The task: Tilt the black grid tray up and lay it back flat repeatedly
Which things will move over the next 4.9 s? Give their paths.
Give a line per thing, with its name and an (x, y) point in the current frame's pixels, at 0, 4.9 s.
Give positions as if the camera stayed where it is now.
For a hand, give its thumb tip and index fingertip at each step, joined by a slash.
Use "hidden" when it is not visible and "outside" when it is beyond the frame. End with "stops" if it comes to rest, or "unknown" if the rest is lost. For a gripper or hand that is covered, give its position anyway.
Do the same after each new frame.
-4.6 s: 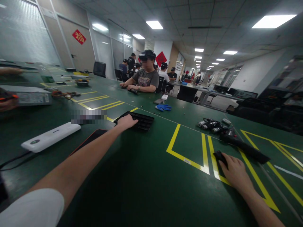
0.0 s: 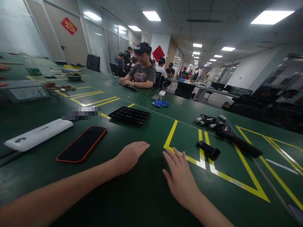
black grid tray: (130, 115) (181, 167)
left hand: (139, 149)/(150, 144) (162, 159)/(161, 160)

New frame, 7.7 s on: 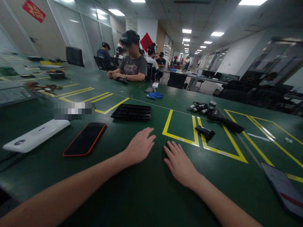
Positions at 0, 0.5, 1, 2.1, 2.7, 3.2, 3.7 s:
small black plastic stand: (205, 132) (201, 131) stops
left hand: (152, 145)/(155, 139) (140, 133)/(143, 134) (130, 108)/(130, 110) (110, 129)/(111, 134) (106, 134)/(107, 138) (132, 107)/(131, 110) (140, 114)/(134, 112)
right hand: (164, 162)/(161, 149) (199, 129)/(202, 124) (197, 131)/(200, 127) stops

